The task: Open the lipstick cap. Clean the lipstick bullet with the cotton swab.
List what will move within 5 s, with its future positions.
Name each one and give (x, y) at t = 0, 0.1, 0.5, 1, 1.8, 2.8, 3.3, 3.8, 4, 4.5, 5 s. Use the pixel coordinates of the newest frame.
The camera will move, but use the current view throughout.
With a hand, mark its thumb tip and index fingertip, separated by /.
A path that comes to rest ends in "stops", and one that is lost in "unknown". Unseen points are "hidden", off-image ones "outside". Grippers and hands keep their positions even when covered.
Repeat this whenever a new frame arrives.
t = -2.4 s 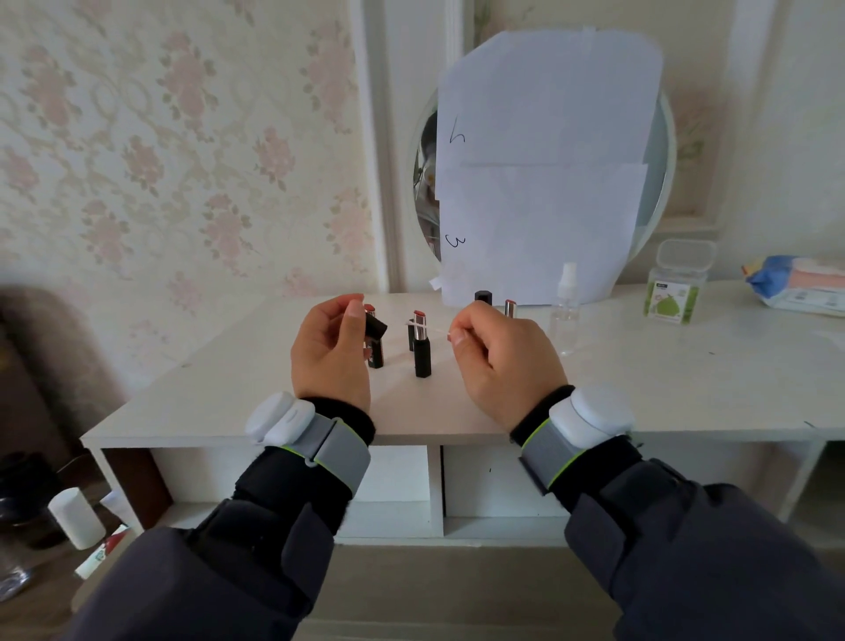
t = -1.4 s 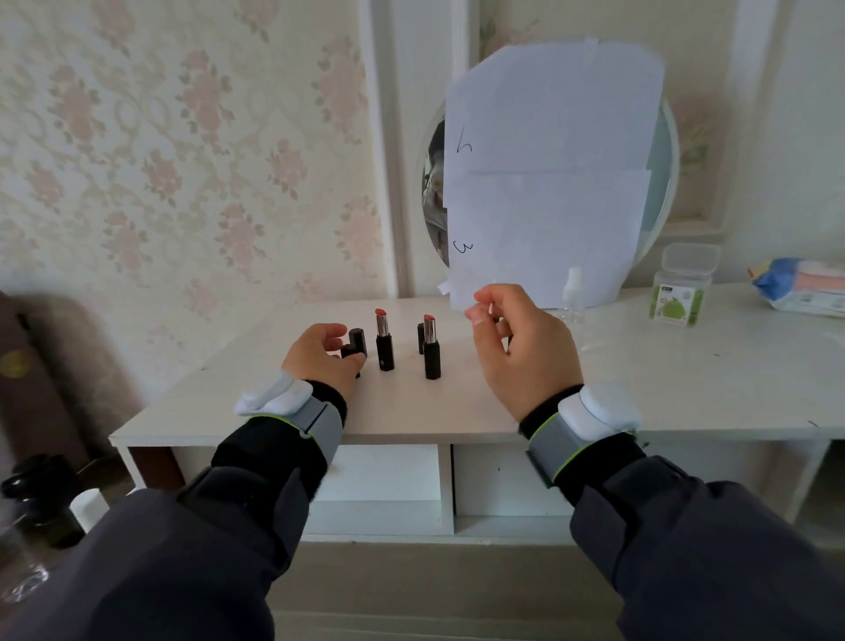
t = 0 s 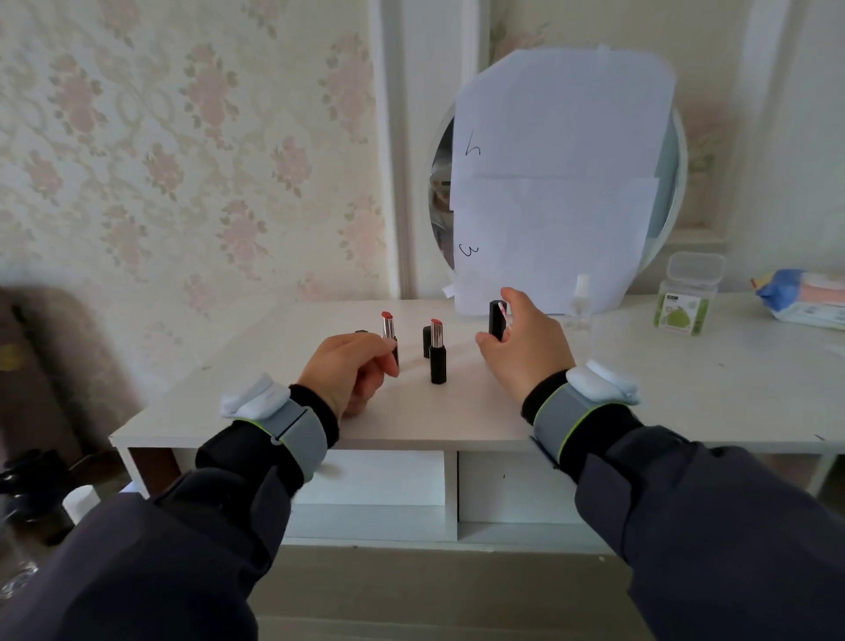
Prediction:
black lipstick tube with silver sleeve: hidden hidden hidden hidden (463, 368) (437, 352) (428, 353) (429, 355) (432, 357) (424, 352) (433, 350)
black lipstick cap: (496, 317) (496, 317) (496, 317) (492, 319) (475, 324) (491, 312) (476, 341) (472, 354) (474, 355) hidden hidden
white cotton swab: (504, 315) (500, 313) (502, 317) (500, 313) (476, 322) (498, 309) (478, 337) (469, 344) (470, 343) (457, 357) (454, 360)
left hand: (387, 340)/(389, 372) (371, 321)/(379, 365) (311, 292)/(358, 354) (359, 327)/(367, 363) (442, 355)/(439, 366) (452, 361)/(444, 372) (438, 358)/(439, 376) (443, 361)/(443, 350) (443, 362)/(443, 348) (435, 352)/(433, 346) (441, 339)/(441, 344)
right hand: (480, 329)/(502, 287) (477, 326)/(502, 283) (477, 322)/(509, 293) (481, 317)/(493, 317) (454, 308)/(463, 313) (478, 298)/(483, 321) (460, 333)/(471, 336) (463, 353)/(473, 360) (458, 347)/(470, 323) (450, 367)/(450, 363) (422, 366)/(444, 360)

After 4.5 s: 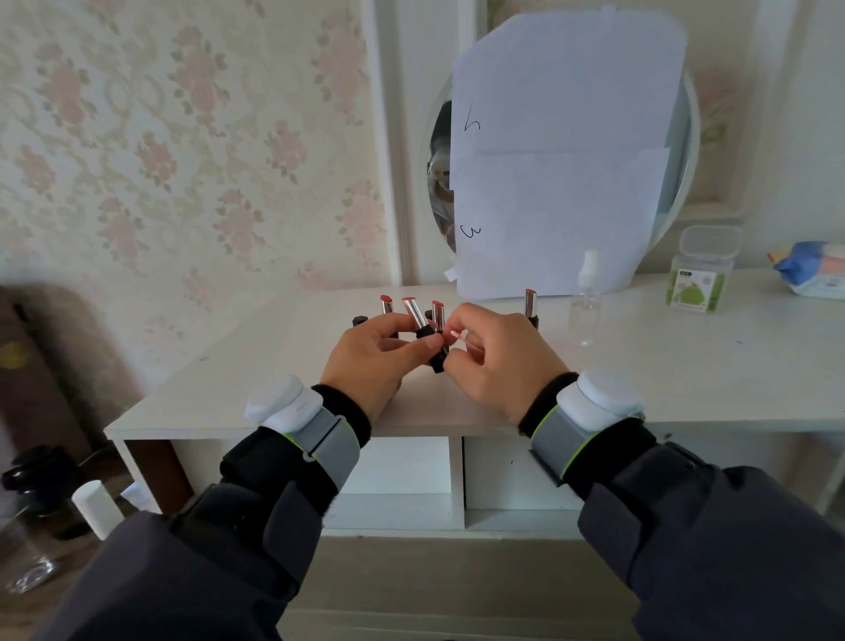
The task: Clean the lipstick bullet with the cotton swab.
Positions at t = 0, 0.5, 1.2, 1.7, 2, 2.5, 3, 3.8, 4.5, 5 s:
white cotton swab: (459, 337) (457, 341) (453, 350) (458, 316) (467, 295) (478, 293) (469, 314) (456, 309) (448, 317) (442, 330)
left hand: (436, 333)/(434, 327) (442, 318)/(443, 325) (427, 311)/(433, 309) (429, 317)/(430, 326) (431, 317)/(431, 326) (436, 323)/(446, 339) (426, 321)/(442, 331) (418, 319)/(433, 320) (427, 331)/(426, 314) (432, 332)/(429, 311)
right hand: (452, 348)/(452, 344) (424, 348)/(447, 341) (429, 343)/(435, 340) (442, 327)/(448, 321) (463, 295)/(461, 323) (477, 288)/(461, 307) (474, 305)/(465, 303) (459, 305)/(456, 314) (458, 316)/(444, 316) (457, 326)/(444, 329)

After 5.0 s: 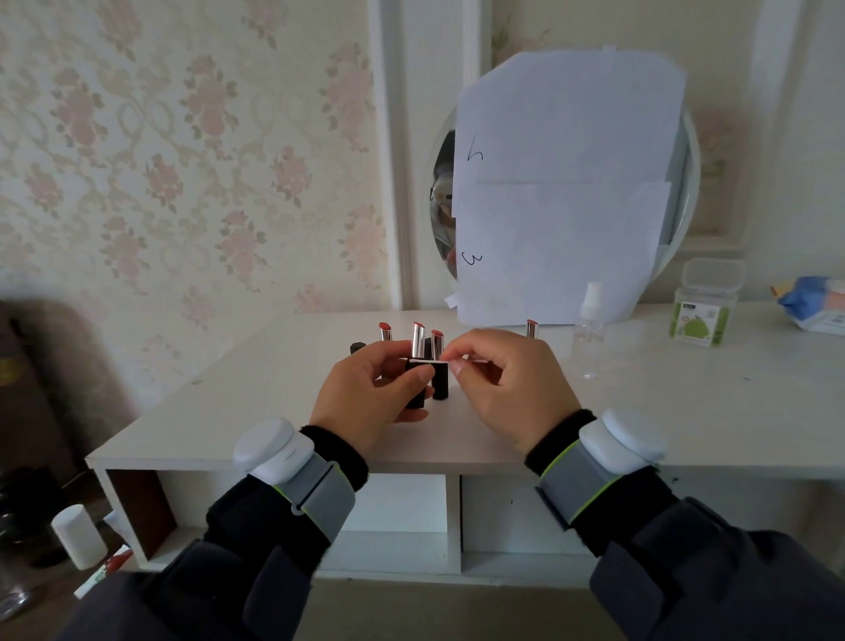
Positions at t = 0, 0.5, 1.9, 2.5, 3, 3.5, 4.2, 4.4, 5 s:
white cotton swab: (441, 362) (443, 357) (448, 349) (448, 346) (435, 366) (444, 357) (440, 361) (435, 368) (438, 371)
left hand: (430, 365)/(428, 343) (431, 366)/(429, 346) (431, 366)/(432, 355) (423, 365)/(434, 356) (426, 371)/(432, 355) (430, 372)/(429, 355) (421, 367)/(434, 361) (427, 370)/(437, 356) (433, 372)/(429, 350)

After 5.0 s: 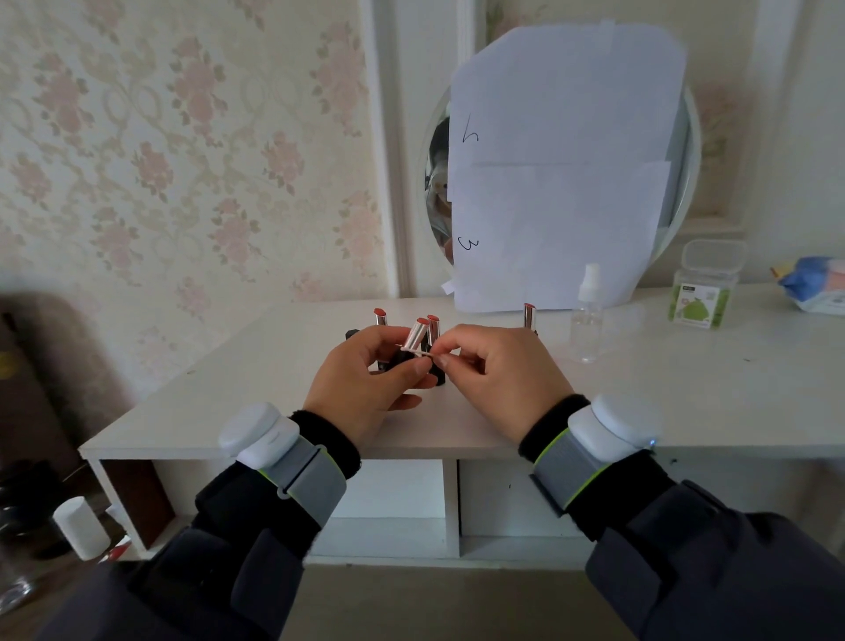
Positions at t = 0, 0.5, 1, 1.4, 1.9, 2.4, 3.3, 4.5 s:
white cotton swab: (434, 355) (442, 342) (440, 339) (432, 346) (434, 355) (437, 340) stops
left hand: (429, 356)/(424, 334) (423, 351)/(427, 339) (410, 344)/(425, 340) (413, 346)/(426, 345) (423, 354)/(414, 339) (414, 345)/(419, 346) (424, 352)/(410, 344) (410, 348)/(427, 337)
right hand: (443, 353)/(434, 361) (444, 340)/(443, 347) (447, 339)/(443, 348) (441, 347)/(432, 352) (438, 354)/(427, 362) (445, 338)/(440, 351) (442, 335)/(441, 345) (449, 335)/(448, 348)

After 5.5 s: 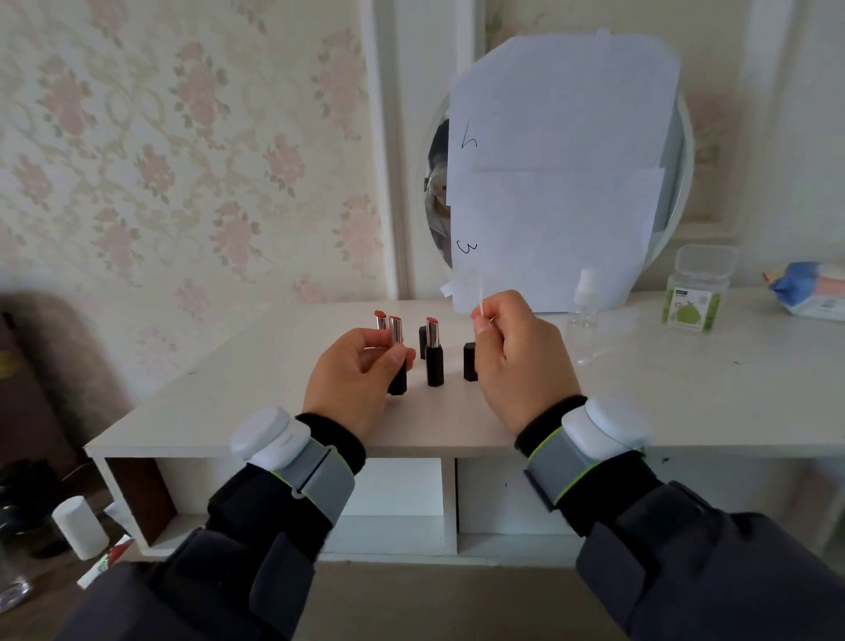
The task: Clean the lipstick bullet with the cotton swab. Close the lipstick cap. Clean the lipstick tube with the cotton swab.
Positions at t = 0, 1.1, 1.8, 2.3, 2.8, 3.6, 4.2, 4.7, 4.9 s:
black lipstick cap: (470, 361) (470, 361) (472, 363) (451, 374) (439, 370) (397, 346) (418, 354) (413, 348) (412, 349)
white cotton swab: (482, 300) (497, 323) (483, 344) (471, 351) (467, 345) (431, 349) (446, 352) (441, 347) (439, 349)
left hand: (398, 348)/(399, 340) (424, 366)/(399, 328) (394, 355)/(413, 362) (442, 369)/(439, 361) (452, 376)/(446, 355) (397, 335)/(384, 334) (413, 347)/(400, 339) (409, 348)/(392, 341) (406, 344)/(390, 342)
right hand: (480, 314)/(476, 316) (489, 337)/(488, 338) (468, 348)/(463, 342) (440, 355)/(450, 360) (431, 338)/(443, 349) (428, 351)/(419, 348) (438, 354)/(442, 349) (445, 345)/(444, 352) (444, 342)/(443, 353)

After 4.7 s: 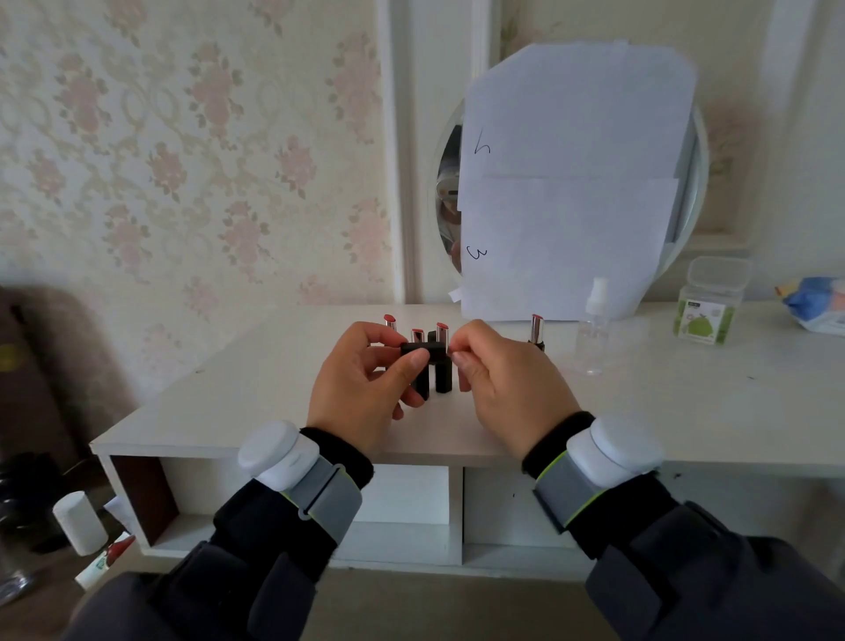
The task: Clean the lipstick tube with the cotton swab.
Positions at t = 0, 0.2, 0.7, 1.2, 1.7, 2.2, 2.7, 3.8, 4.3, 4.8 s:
black lipstick cap: (422, 353) (422, 354) (418, 348) (424, 349) (427, 356) (429, 355) (421, 349) (430, 357) (439, 361) (433, 355)
white cotton swab: (452, 353) (449, 355) (447, 356) (453, 348) (451, 355) (453, 352) (465, 336) (456, 356) (473, 362) (480, 372)
left hand: (419, 352)/(402, 345) (416, 348)/(400, 346) (410, 351)/(401, 339) (408, 341)/(414, 347) (412, 337)/(414, 364) (419, 332)/(413, 378) (415, 362)/(412, 341) (413, 331)/(413, 379) (429, 358)/(432, 358) (425, 361)/(427, 337)
right hand: (456, 350)/(454, 358) (455, 348)/(453, 359) (462, 350)/(458, 364) (467, 337)/(460, 355) (459, 353)/(455, 366) (454, 352)/(450, 361) (481, 328)/(468, 344) (458, 357)/(451, 365) (484, 345)/(472, 362) (496, 368)/(487, 381)

